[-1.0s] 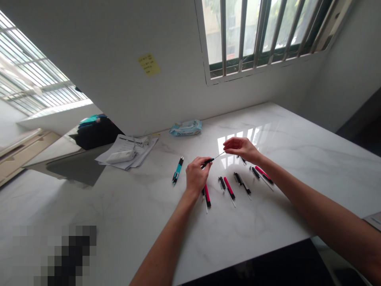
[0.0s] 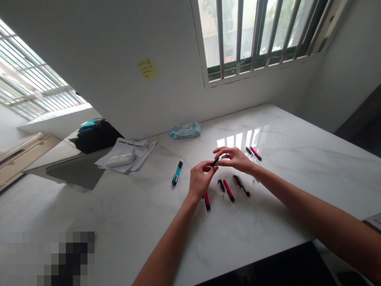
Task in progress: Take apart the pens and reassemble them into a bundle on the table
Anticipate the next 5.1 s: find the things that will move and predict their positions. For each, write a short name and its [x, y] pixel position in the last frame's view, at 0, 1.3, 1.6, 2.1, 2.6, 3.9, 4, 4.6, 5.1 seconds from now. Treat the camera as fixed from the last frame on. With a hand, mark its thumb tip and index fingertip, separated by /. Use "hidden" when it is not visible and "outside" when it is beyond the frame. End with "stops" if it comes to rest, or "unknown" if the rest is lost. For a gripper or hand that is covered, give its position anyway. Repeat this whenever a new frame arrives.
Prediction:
left hand: [217, 165]/[217, 163] [212, 166]/[214, 164] [211, 166]/[214, 163] [211, 166]/[213, 163] [211, 165]/[213, 163] [211, 165]/[213, 163] [212, 165]/[214, 164] [207, 161]/[208, 155] [199, 158]/[203, 156]
right hand: [217, 162]/[216, 159] [217, 164]/[216, 164] [220, 163]/[216, 160] [220, 162]/[220, 162] [220, 159]/[223, 164] [218, 161]/[221, 164] [218, 161]/[221, 164] [218, 160]/[220, 161] [218, 159]/[220, 160]

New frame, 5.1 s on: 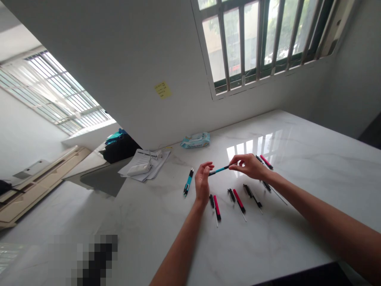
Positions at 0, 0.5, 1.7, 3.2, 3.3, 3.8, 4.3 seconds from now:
teal and black pen: [219, 170] [213, 170] [194, 171] [195, 179] stops
black pen top section: hidden hidden [243, 156] [221, 170] stops
left hand: [209, 168]/[213, 165] [211, 174]/[213, 166] [199, 170]/[199, 168] [221, 173]/[223, 170] stops
right hand: [228, 168]/[230, 168] [229, 168]/[228, 166] [245, 162]/[234, 152] [229, 165]/[229, 162] [228, 168]/[227, 164] [227, 170]/[226, 166] [227, 169]/[226, 168]

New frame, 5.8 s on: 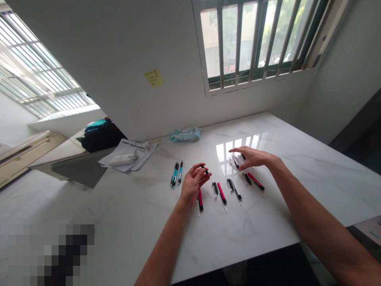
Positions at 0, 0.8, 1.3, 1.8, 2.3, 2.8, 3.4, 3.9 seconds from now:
white pen barrel with black grip: [236, 162] [204, 174] [202, 173] [202, 172] [203, 175] stops
thin ink refill: hidden hidden hidden hidden hidden hidden [235, 162] [230, 153]
left hand: [206, 167]/[205, 164] [204, 170]/[201, 168] [204, 169]/[201, 166] [209, 172]/[207, 169] stops
right hand: [239, 169]/[229, 151] [210, 183]/[197, 164] [230, 162]/[230, 158] [223, 160]/[221, 160] [214, 169]/[213, 169] [218, 166]/[218, 164] [237, 161]/[239, 160] [234, 155]/[234, 156]

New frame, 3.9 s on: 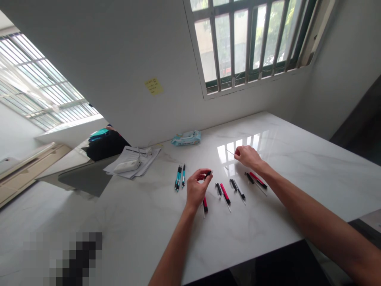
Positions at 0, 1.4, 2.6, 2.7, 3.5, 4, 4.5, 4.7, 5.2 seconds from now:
white pen barrel with black grip: [208, 174] [202, 173] [207, 173] [206, 174] [206, 174] [202, 175] [199, 175] [200, 175] [203, 176]
black pen top section: hidden hidden hidden hidden [210, 169] [224, 150] [223, 157] [222, 159] [217, 166]
thin ink refill: [232, 153] [200, 158] [214, 163] [213, 163] [211, 164] [210, 164] [212, 165] [211, 166] [210, 171]
left hand: [213, 174]/[212, 171] [204, 170]/[200, 166] [210, 173]/[209, 170] [210, 173]/[209, 170] [213, 173]/[208, 165] [206, 172]/[206, 170] [203, 173]/[206, 170] [204, 174]/[207, 171] [206, 174]/[209, 172]
right hand: [236, 155]/[235, 156] [216, 175]/[214, 178] [219, 156]/[220, 152] [218, 157]/[220, 153] [210, 173]/[210, 171] [225, 149]/[225, 147] [221, 161]/[218, 155] [220, 163]/[217, 157] [219, 166]/[214, 165]

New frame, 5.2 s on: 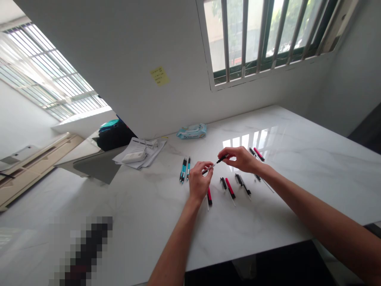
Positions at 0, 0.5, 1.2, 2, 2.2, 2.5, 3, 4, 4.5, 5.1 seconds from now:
white pen barrel with black grip: [207, 169] [209, 169] [210, 168] [211, 167] [211, 167] [210, 168] [211, 167] [211, 167] [209, 168] [196, 162]
black pen top section: [221, 160] [219, 164] [218, 163] [219, 163] [219, 162] [219, 162] [220, 161] [219, 163] [216, 163] [197, 154]
left hand: [211, 168]/[214, 165] [213, 168]/[216, 166] [213, 168]/[215, 165] [213, 169]/[214, 166] [213, 169]/[214, 166] [212, 168]/[213, 166] [213, 169]/[214, 166] [213, 169]/[215, 167] [215, 170]/[217, 163] [197, 168]/[200, 165]
right hand: [224, 160]/[218, 159] [220, 161]/[220, 162] [220, 161]/[223, 164] [221, 160]/[227, 168] [220, 164]/[221, 162] [221, 162]/[220, 161] [222, 163]/[221, 160] [220, 161]/[224, 169] [219, 162]/[220, 167] [223, 155]/[224, 159]

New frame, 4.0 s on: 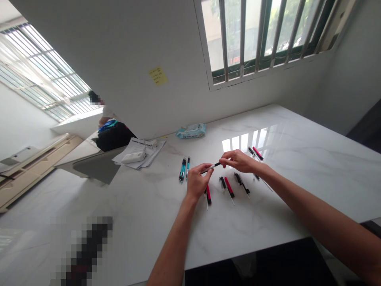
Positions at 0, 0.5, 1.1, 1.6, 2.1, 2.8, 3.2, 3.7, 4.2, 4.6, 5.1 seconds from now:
white pen barrel with black grip: [210, 168] [208, 168] [195, 162] [189, 165] [189, 163] [190, 162] [189, 167] stops
black pen top section: [218, 164] [216, 164] [197, 154] [189, 160] stops
black pen top section: [251, 151] [251, 151] [251, 151] [251, 151] [251, 151] [253, 146] [226, 162] [222, 164] [222, 161] [224, 164] [238, 157]
left hand: [213, 169]/[214, 167] [214, 170]/[217, 163] [196, 168]/[199, 165] [190, 170]/[194, 167] [189, 168]/[189, 163] [192, 164]/[192, 159] [223, 169]/[221, 164] [223, 169]/[222, 167] [218, 165]/[219, 165] [223, 172]/[222, 164] [217, 167]/[217, 164]
right hand: [220, 161]/[224, 169] [218, 162]/[220, 167] [222, 155]/[223, 159] [241, 140]/[241, 142] [256, 153]/[246, 141] [253, 150]/[246, 139] [225, 170]/[217, 157] [225, 168]/[221, 164] [227, 163]/[226, 160] [227, 164]/[224, 162] [238, 157]/[235, 157]

